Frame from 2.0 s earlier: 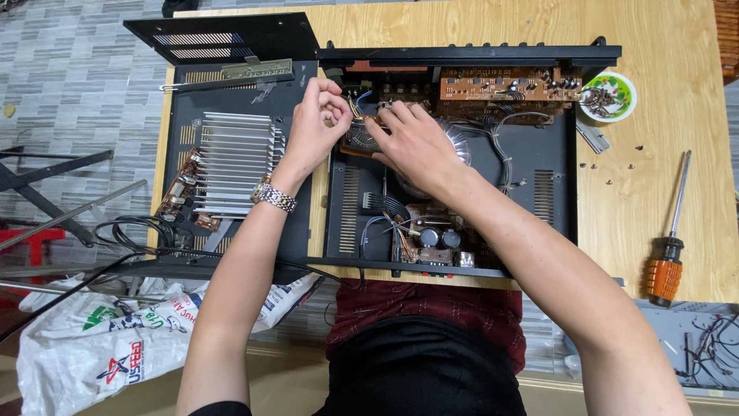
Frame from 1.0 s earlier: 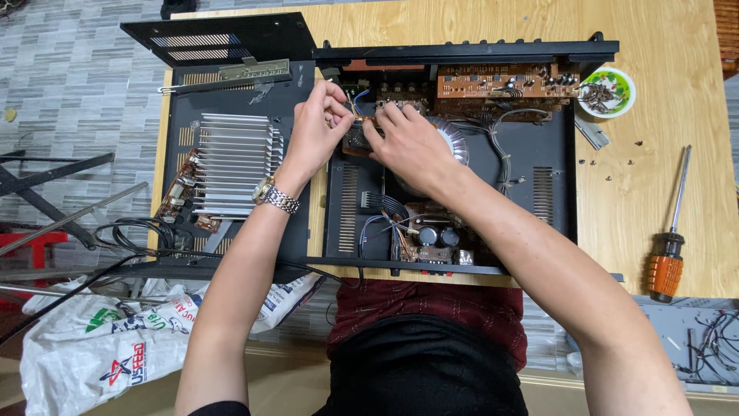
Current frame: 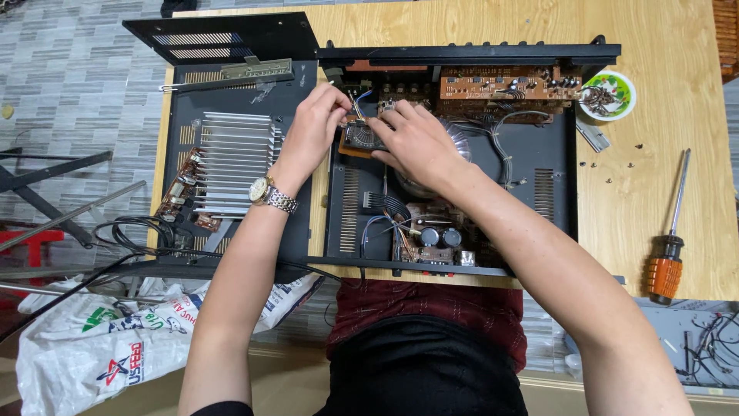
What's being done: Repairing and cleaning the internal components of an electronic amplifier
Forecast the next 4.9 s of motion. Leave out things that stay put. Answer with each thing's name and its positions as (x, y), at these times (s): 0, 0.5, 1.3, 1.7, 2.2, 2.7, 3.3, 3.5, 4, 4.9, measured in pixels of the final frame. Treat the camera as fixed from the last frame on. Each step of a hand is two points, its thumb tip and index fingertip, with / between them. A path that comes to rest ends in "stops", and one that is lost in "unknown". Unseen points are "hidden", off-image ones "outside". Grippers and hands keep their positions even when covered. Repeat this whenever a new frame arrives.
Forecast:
left hand: (341, 106)/(350, 107) (347, 116)/(353, 114) (349, 122)/(350, 109) (349, 122)/(352, 117) (347, 120)/(349, 118) (347, 114)/(352, 115) (350, 116)/(338, 97) (350, 116)/(337, 97) (351, 117)/(339, 98) (353, 116)/(338, 104)
right hand: (373, 154)/(372, 122) (377, 155)/(374, 128) (372, 161)/(378, 123) (373, 152)/(379, 120) (380, 152)/(384, 112) (384, 154)/(386, 111) (385, 149)/(382, 111) (385, 150)/(381, 110) (387, 147)/(378, 116) (390, 127)/(380, 122)

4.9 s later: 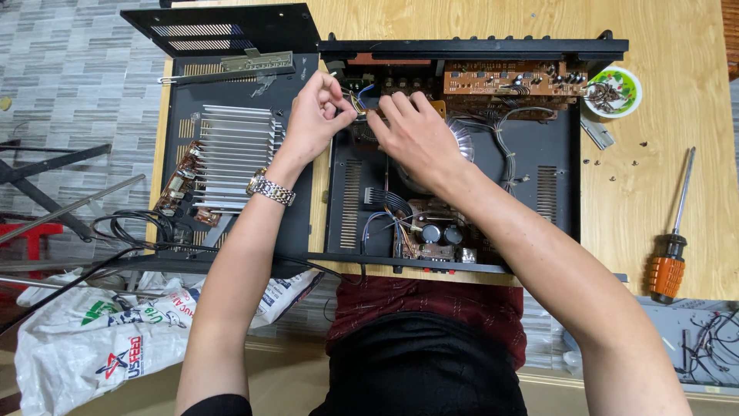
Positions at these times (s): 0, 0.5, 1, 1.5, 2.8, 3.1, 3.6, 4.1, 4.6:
orange circuit board with meter display: (389, 129) (389, 130) (391, 129) (388, 130) (386, 131) (387, 130) (390, 129) (405, 128) (394, 130)
left hand: (355, 112)/(340, 99) (354, 110)/(345, 98) (353, 104)/(342, 91) (354, 109)/(342, 95) (352, 112)/(348, 93) (345, 103)/(345, 92) (340, 101)/(335, 104) (353, 102)/(360, 110) (352, 103)/(350, 114)
right hand: (392, 122)/(383, 118) (380, 147)/(382, 113) (380, 148)/(383, 113) (379, 148)/(381, 117) (378, 149)/(380, 115) (380, 147)/(382, 116) (376, 144)/(384, 110) (382, 144)/(396, 108) (625, 179)/(645, 160)

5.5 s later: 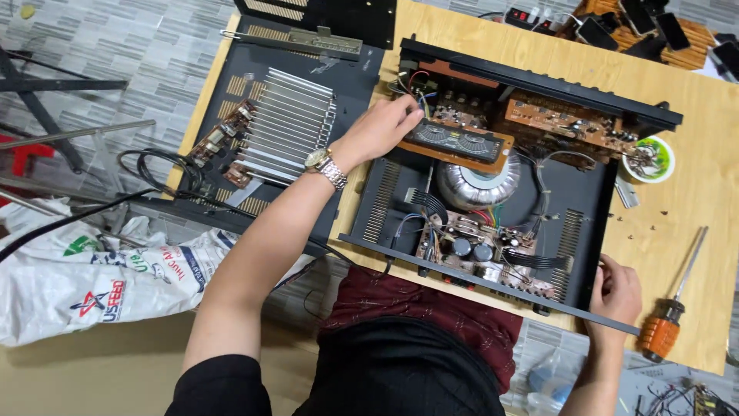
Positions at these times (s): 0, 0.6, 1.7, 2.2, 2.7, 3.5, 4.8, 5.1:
orange circuit board with meter display: (453, 143) (430, 152) (430, 152) (430, 152) (430, 152) (433, 154) (446, 152) (449, 151)
white-handled brush: hidden hidden (383, 106) (483, 106) (453, 129) (445, 159) (477, 136) (480, 136)
left hand: (421, 115)/(415, 124) (367, 114)/(378, 105) (377, 121)/(364, 117) (446, 126)/(446, 114) (425, 135)/(415, 110) (393, 161)/(401, 129) (405, 149)/(407, 115) (407, 149)/(409, 114)
right hand: (601, 269)/(599, 257) (597, 272)/(597, 260) (639, 280)/(634, 267) (502, 150)/(524, 102) (476, 147)/(485, 146) (452, 178)/(471, 157) (496, 136)/(497, 142) (500, 137)/(503, 145)

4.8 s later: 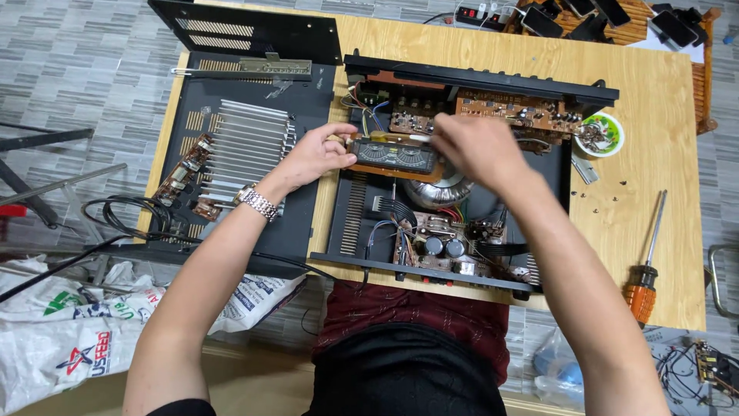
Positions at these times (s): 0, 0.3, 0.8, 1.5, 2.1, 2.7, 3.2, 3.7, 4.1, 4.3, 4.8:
white-handled brush: (423, 139) (425, 138) (424, 138) (444, 128) (406, 137) (422, 130) (461, 124) (456, 130) (446, 134) (436, 139) (437, 140)
left hand: (357, 161)/(356, 128) (359, 161)/(357, 127) (358, 163)/(357, 128) (359, 158)/(357, 123) (357, 156)/(352, 121) (357, 152)/(356, 124) (357, 147)/(356, 136) (354, 147)/(355, 147) stops
right hand: (440, 137)/(442, 142) (443, 137)/(448, 144) (439, 136)/(442, 140) (461, 131)/(468, 127) (419, 146)/(419, 139) (439, 129)/(432, 133) (471, 110)/(484, 122) (468, 120)/(486, 124) (456, 129)/(470, 133) (447, 128)/(459, 140) (447, 132)/(459, 138)

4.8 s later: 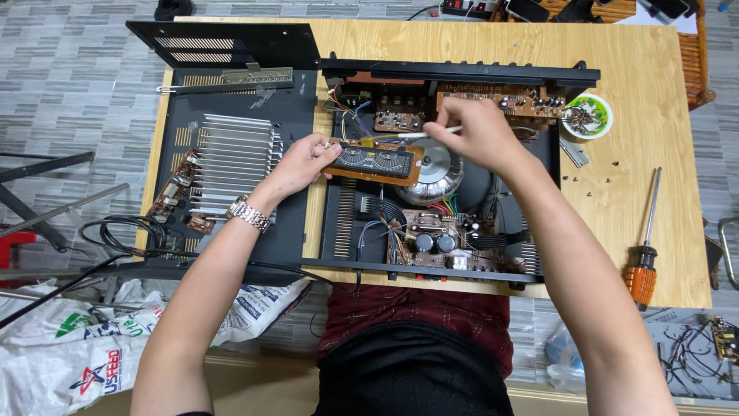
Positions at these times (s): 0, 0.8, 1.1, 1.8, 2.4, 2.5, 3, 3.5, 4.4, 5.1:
orange circuit board with meter display: (375, 161) (375, 161) (374, 161) (372, 160) (374, 161) (373, 161) (374, 164) (367, 168) (365, 147) (366, 151)
white-handled brush: (418, 135) (427, 132) (436, 134) (431, 136) (446, 130) (436, 133) (439, 135) (454, 134) (431, 85) (460, 96)
left hand: (339, 148)/(337, 153) (339, 148)/(337, 155) (340, 148)/(338, 154) (338, 148)/(336, 155) (340, 147)/(341, 150) (339, 148)/(340, 152) (341, 150)/(341, 153) (338, 149)/(337, 153) (326, 130)/(325, 141) (341, 152)/(330, 152)
right hand: (427, 126)/(439, 131) (440, 130)/(449, 130) (451, 130)/(461, 130) (443, 130)/(459, 134) (465, 119)/(492, 126) (452, 126)/(470, 131) (456, 128)/(475, 134) (473, 124)/(491, 130) (455, 96)/(448, 97) (489, 62)/(475, 87)

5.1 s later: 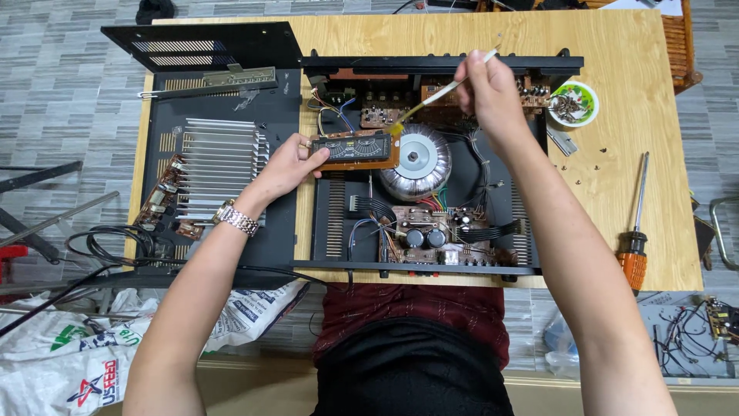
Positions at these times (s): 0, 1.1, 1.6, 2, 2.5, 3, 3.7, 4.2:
white-handled brush: (445, 90) (440, 93) (444, 86) (443, 97) (428, 109) (427, 118) (451, 91) (447, 92)
left hand: (327, 152)/(317, 152) (330, 155)/(318, 152) (329, 154)/(318, 149) (325, 149)/(318, 131) stops
right hand: (471, 54)/(459, 80) (469, 55)/(453, 80) (474, 51)/(461, 62) (464, 58)/(451, 81) (439, 77)/(433, 91) (437, 85)/(432, 100) (476, 52)/(462, 72) (471, 55)/(457, 74)

